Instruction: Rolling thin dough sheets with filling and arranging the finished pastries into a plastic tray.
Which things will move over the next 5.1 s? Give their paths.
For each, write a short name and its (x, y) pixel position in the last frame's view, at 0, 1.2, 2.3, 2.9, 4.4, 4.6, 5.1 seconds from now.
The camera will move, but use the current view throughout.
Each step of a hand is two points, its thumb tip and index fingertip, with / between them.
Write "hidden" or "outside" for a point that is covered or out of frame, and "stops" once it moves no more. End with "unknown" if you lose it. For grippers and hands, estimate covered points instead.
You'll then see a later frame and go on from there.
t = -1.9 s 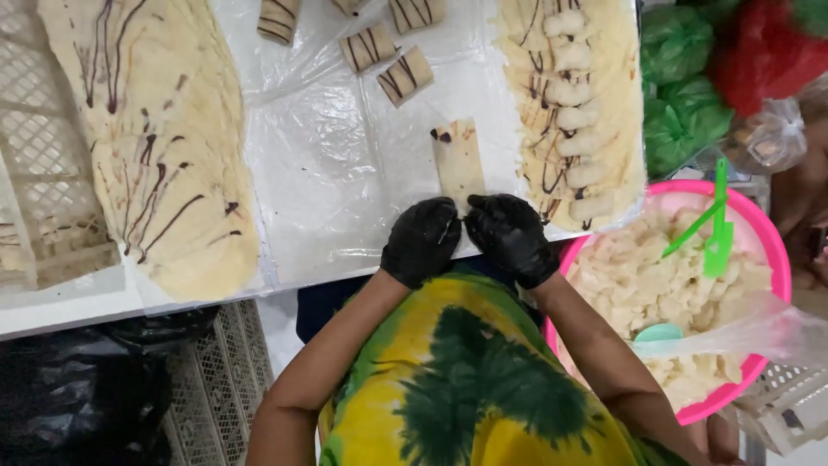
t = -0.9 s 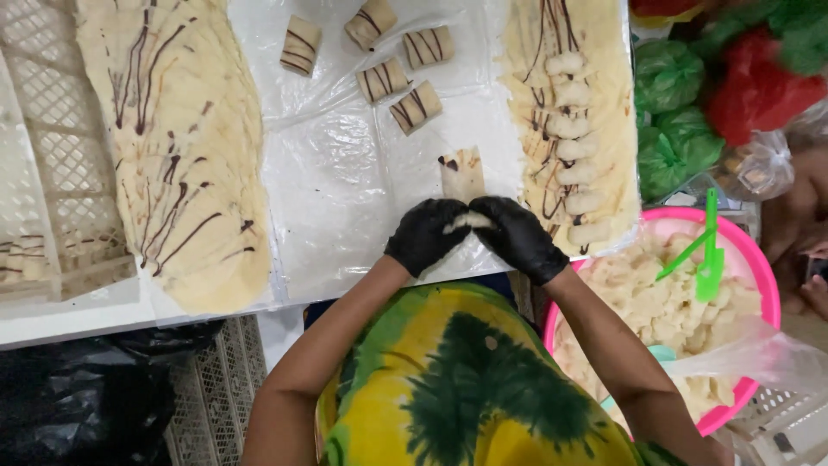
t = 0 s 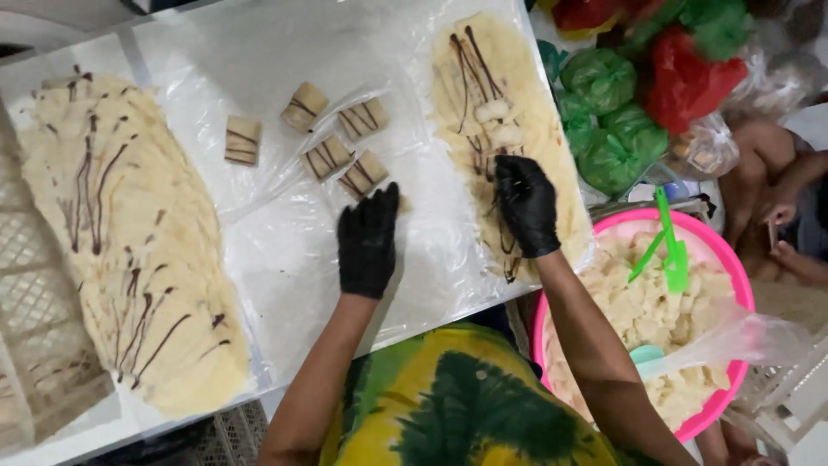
chocolate-striped filled dough roll: (393, 207) (376, 222) stops
chocolate-striped filled dough roll: (492, 104) (488, 63) (490, 69) (479, 51) (476, 40) (479, 15) (392, 44)
left hand: (386, 221)/(395, 188) (473, 100)/(472, 57) (468, 93)/(464, 88) (483, 91)/(490, 65) (471, 52)/outside (456, 29)/outside (408, 79)/(406, 37)
right hand: (505, 173)/(503, 156) (512, 77)/(504, 49) (529, 72)/(543, 71) (503, 59)/(505, 51) (484, 25)/(479, 9) (493, 7)/outside (542, 142)/(531, 142)

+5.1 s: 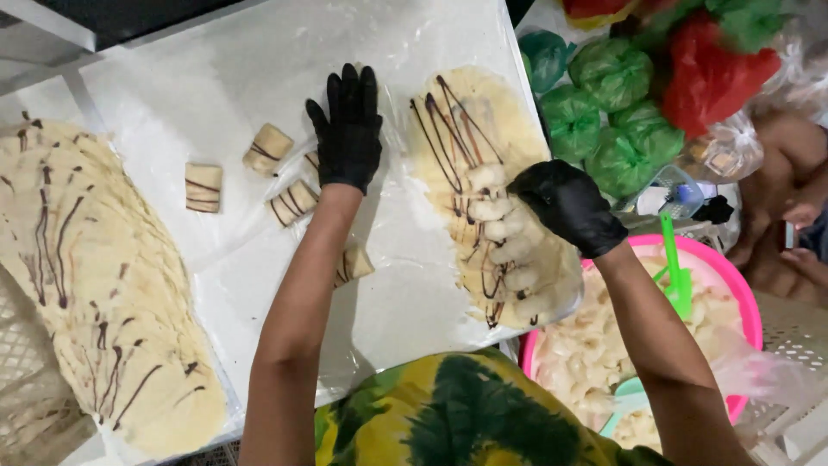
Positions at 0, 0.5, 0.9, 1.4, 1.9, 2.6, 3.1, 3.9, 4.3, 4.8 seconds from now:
chocolate-striped filled dough roll: (358, 75) (356, 93) stops
chocolate-striped filled dough roll: (481, 162) (481, 162) (482, 164) (478, 144) (472, 138) (478, 132) (473, 126) (457, 117) (459, 108) (462, 111)
left hand: (375, 115)/(370, 73) (473, 186)/(462, 193) (469, 187)/(460, 188) (465, 172)/(460, 157) (483, 191)/(457, 148) (442, 156)/(435, 170) (488, 176)/(484, 152) (468, 166)/(471, 145) (460, 121)/(454, 102) (458, 130)/(449, 76)
right hand: (521, 189)/(511, 187) (509, 180)/(504, 169) (514, 177)/(511, 164) (493, 152)/(494, 137) (497, 176)/(485, 142) (522, 148)/(533, 147) (479, 158)/(485, 141) (469, 70)/(467, 60) (464, 125)/(465, 105) (465, 131)/(457, 100)

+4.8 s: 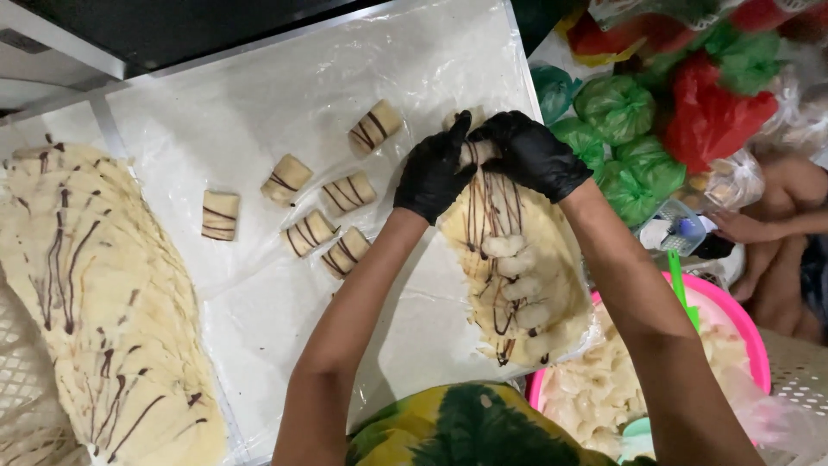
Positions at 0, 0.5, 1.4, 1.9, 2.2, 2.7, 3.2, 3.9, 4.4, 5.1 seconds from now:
chocolate-striped filled dough roll: (477, 148) (481, 115) (409, 169) stops
chocolate-striped filled dough roll: (501, 233) (501, 233) (501, 209) (501, 189) (503, 178) (500, 179) (499, 181) (498, 173) (489, 170) (494, 177)
left hand: (472, 165)/(466, 114) (491, 133)/(484, 82) (492, 262)/(492, 255) (499, 216)/(496, 210) (505, 226)/(511, 191) (497, 240)/(482, 195) (470, 210)/(457, 222) (495, 219)/(497, 196) (523, 220)/(524, 200) (501, 197)/(494, 178)
right hand: (480, 167)/(473, 137) (495, 92)/(493, 77) (528, 262)/(525, 247) (514, 222)/(516, 204) (518, 194)/(513, 179) (509, 232)/(519, 195) (536, 206)/(559, 213) (491, 218)/(502, 202) (513, 118)/(508, 112) (496, 204)/(497, 180)

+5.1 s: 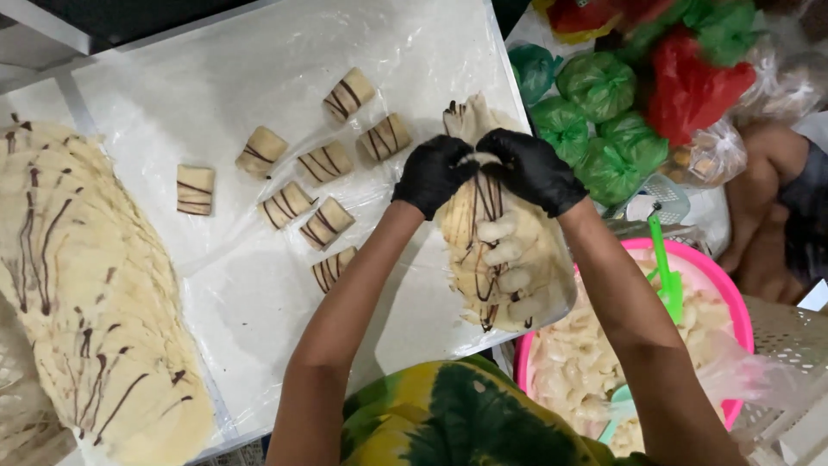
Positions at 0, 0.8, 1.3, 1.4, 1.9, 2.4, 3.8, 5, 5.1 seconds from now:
chocolate-striped filled dough roll: (474, 146) (483, 105) (421, 76) stops
chocolate-striped filled dough roll: (494, 227) (494, 227) (494, 227) (495, 209) (497, 203) (494, 181) (497, 173) (483, 171) (490, 178)
left hand: (480, 164)/(472, 146) (458, 112)/(482, 69) (480, 227)/(479, 228) (482, 240)/(480, 239) (492, 242)/(485, 234) (489, 213)/(487, 178) (494, 214)/(496, 197) (496, 217)/(496, 188) (491, 208)/(489, 181)
right hand: (475, 170)/(475, 146) (479, 87)/(490, 67) (540, 240)/(532, 231) (537, 242)/(530, 234) (531, 220)/(536, 216) (506, 194)/(512, 169) (517, 205)/(521, 199) (502, 156)/(506, 138) (488, 219)/(494, 181)

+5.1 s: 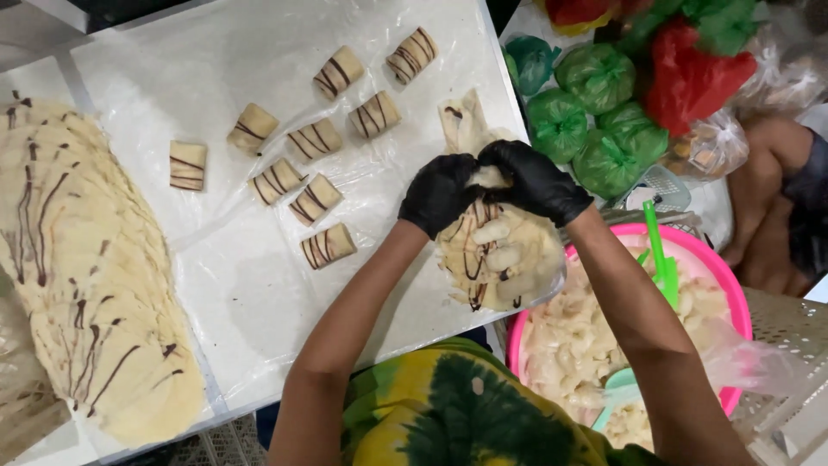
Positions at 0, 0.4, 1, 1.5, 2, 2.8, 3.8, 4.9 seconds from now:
chocolate-striped filled dough roll: (477, 158) (467, 132) (475, 98) (425, 115) stops
chocolate-striped filled dough roll: (490, 230) (490, 230) (490, 230) (489, 210) (492, 202) (489, 185) (497, 179) (482, 177)
left hand: (479, 189)/(477, 162) (463, 157)/(459, 111) (463, 104)/(472, 70) (471, 243)/(480, 223) (493, 237)/(489, 222) (497, 232)/(476, 193) (481, 213)/(489, 200) (493, 214)/(496, 197)
right hand: (473, 196)/(479, 158) (480, 125)/(476, 109) (496, 100)/(499, 88) (523, 238)/(520, 230) (507, 239)/(511, 221) (499, 231)/(501, 197) (523, 202)/(535, 198) (502, 133)/(501, 131)

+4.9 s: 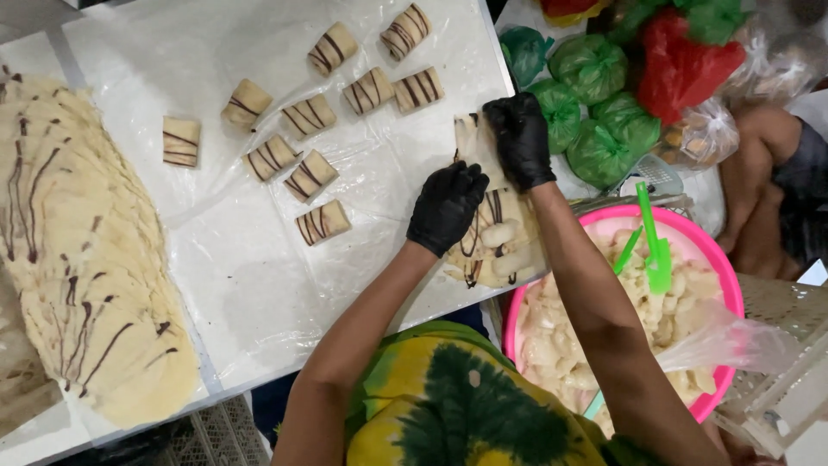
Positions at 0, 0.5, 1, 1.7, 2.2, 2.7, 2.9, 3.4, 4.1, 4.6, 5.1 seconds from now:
chocolate-striped filled dough roll: (475, 153) (479, 136) (477, 113) (457, 96) stops
chocolate-striped filled dough sheet: (498, 234) (498, 234) (498, 234) (495, 212) (496, 210) (495, 196) (493, 191) (494, 188) (490, 181) (484, 173) (494, 189)
left hand: (486, 190)/(489, 173) (481, 153)/(474, 115) (461, 121)/(461, 89) (484, 217)/(501, 194) (490, 243)/(490, 237) (492, 218)/(488, 186) (503, 244)/(504, 212) (465, 224)/(445, 232) (487, 221)/(486, 201) (501, 218)/(498, 204) (499, 223)/(495, 199)
right hand: (493, 106)/(493, 104) (487, 142)/(486, 123) (482, 113)/(491, 90) (525, 248)/(520, 240) (530, 237)/(531, 225) (503, 201)/(516, 184) (502, 235)/(502, 205) (543, 205)/(552, 204) (505, 221)/(510, 210) (498, 143)/(500, 130) (493, 223)/(498, 191)

